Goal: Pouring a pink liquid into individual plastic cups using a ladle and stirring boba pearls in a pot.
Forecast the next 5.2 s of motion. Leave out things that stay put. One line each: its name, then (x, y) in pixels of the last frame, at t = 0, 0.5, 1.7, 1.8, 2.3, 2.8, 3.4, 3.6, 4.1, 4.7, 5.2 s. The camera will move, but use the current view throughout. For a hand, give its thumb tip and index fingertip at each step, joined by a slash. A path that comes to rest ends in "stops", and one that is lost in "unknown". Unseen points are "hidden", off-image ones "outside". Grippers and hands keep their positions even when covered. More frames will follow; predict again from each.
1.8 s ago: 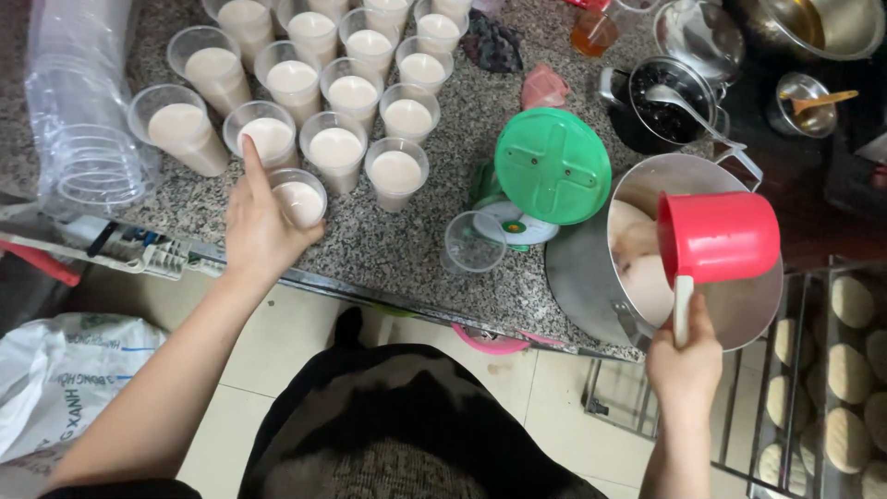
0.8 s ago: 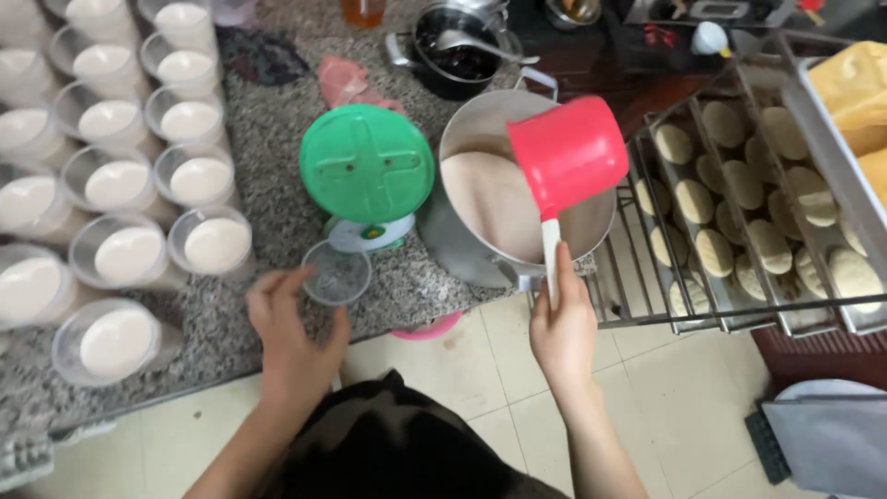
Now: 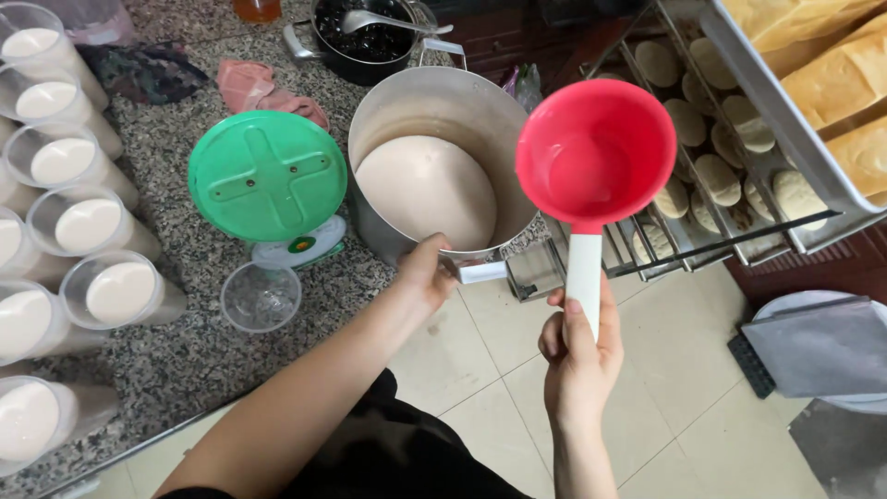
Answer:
red plastic ladle with white handle: (596, 152) (700, 177) (610, 308) (606, 308) (480, 277) (457, 264) (457, 260) stops
large aluminum pot: (441, 166) (461, 170) (480, 203) (486, 191) (481, 125) (437, 123) (435, 129) (441, 133) (446, 138) (443, 136) (446, 127)
left hand: (449, 243)/(445, 243) (442, 254)/(443, 240) (417, 305)/(423, 277) (422, 294)/(432, 272) (397, 226)/(380, 169) (366, 226)/(313, 164) (367, 229)/(316, 162) (373, 232)/(325, 157) stops
right hand: (575, 305)/(589, 266) (650, 312)/(649, 281) (553, 388)/(558, 359) (551, 393)/(553, 361) (485, 356)/(461, 350) (468, 330)/(453, 327) (470, 325)/(459, 314) (472, 324)/(461, 314) (472, 321)/(461, 317) stops

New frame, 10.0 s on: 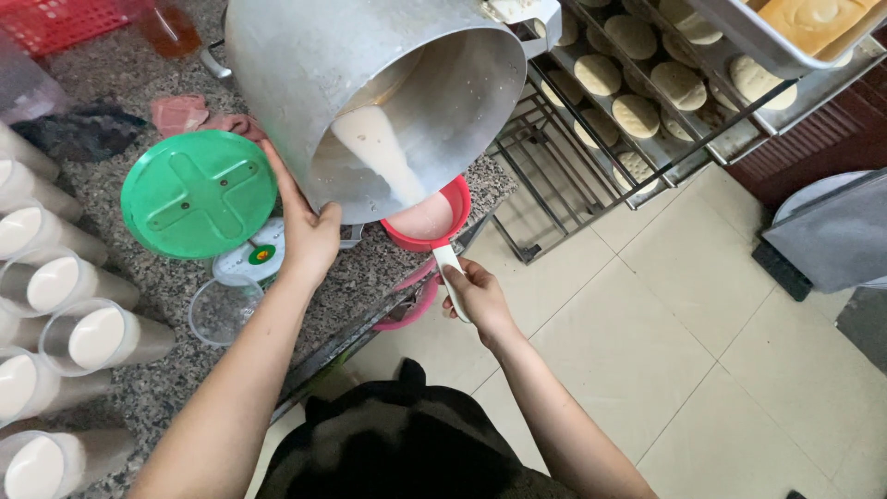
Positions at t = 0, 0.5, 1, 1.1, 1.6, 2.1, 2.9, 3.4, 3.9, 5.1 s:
red plastic ladle with white handle: (427, 213) (421, 214) (386, 217) stops
large aluminum pot: (377, 87) (373, 85) (375, 80) (371, 80) (370, 84) (374, 70) (374, 66) (370, 67) (364, 68) (357, 62)
left hand: (332, 208)/(258, 140) (331, 208)/(257, 141) (330, 207)/(254, 139) (330, 207)/(252, 138) (324, 208)/(244, 136) (322, 199)/(239, 121) (321, 198)/(238, 120) (319, 199)/(233, 118) (315, 198)/(229, 119) (307, 192)/(218, 111)
right hand: (448, 268)/(443, 264) (438, 278)/(451, 256) (425, 212)/(420, 178) (412, 200)/(407, 167) (361, 161)/(350, 138) (389, 145)/(376, 124) (398, 172)/(388, 139) (391, 148)/(365, 114) (396, 150)/(371, 128) (459, 142)/(433, 105)

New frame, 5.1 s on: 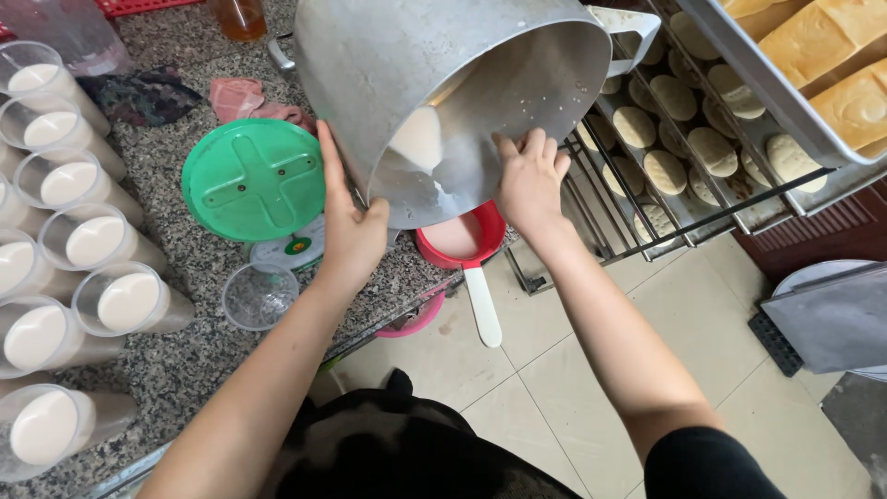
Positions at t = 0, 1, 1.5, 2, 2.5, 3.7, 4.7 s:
large aluminum pot: (452, 90) (450, 85) (451, 80) (452, 78) (452, 77) (454, 74) (452, 69)
right hand: (517, 174)/(497, 136) (514, 229)/(498, 188) (514, 232)/(499, 186) (514, 235)/(497, 186) (512, 236)/(498, 186) (508, 236)/(496, 186) (505, 238)/(492, 184)

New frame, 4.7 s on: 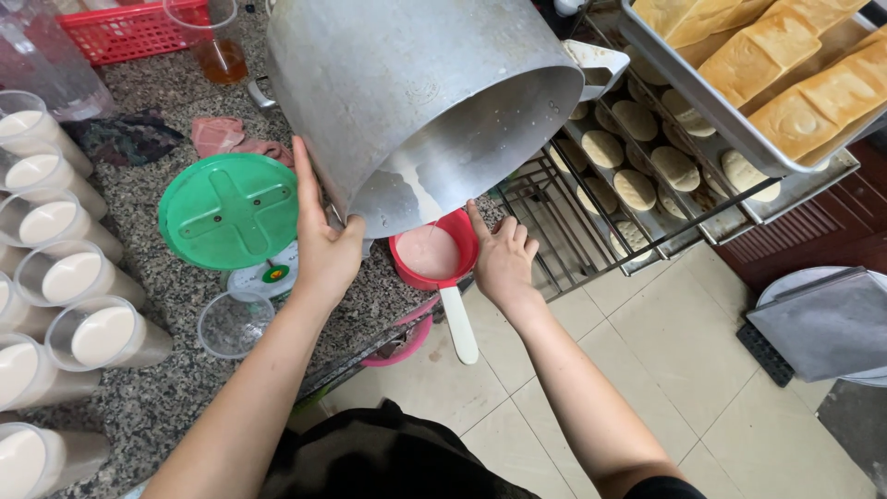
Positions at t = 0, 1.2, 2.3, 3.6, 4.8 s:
large aluminum pot: (423, 97) (427, 90) (571, 201) outside hidden
left hand: (359, 218)/(291, 137) (363, 213)/(293, 124) (484, 317)/(498, 271) outside outside
right hand: (488, 255)/(473, 203) (479, 250)/(469, 196) (684, 372)/(684, 324) outside outside

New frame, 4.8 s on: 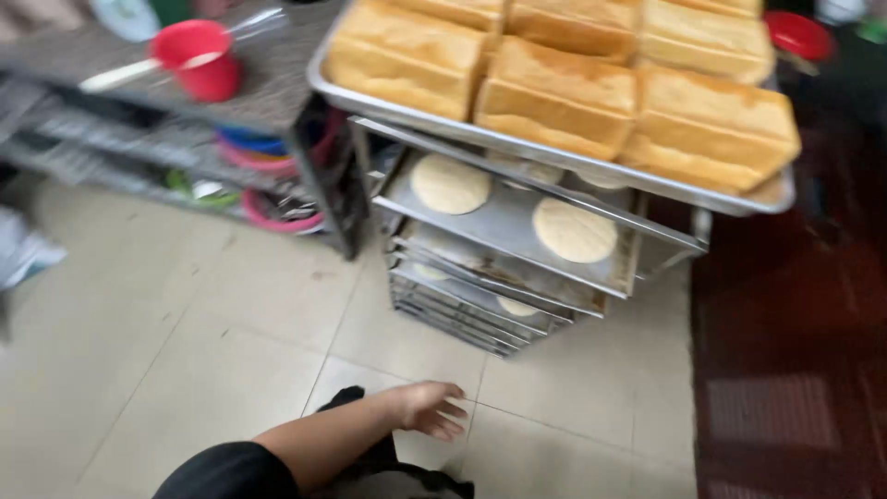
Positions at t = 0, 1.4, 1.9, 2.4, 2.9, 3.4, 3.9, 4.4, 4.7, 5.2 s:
empty clear plastic cup: (259, 25) (259, 25) (259, 25) (259, 25) (259, 25) (259, 25) (259, 25) (259, 25) (234, 41) outside
left hand: (463, 396)/(466, 411) (664, 449)/(676, 457) (592, 443)/(597, 440) (373, 397)/(388, 377) (12, 441)/(41, 426) outside outside outside outside outside
right hand: (609, 372)/(597, 360) outside outside (363, 397)/(316, 417) (131, 381)/(124, 411) (95, 155)/(98, 160) (177, 46)/(186, 47) (239, 49)/(280, 64) (214, 25)/(252, 37) (0, 8)/outside

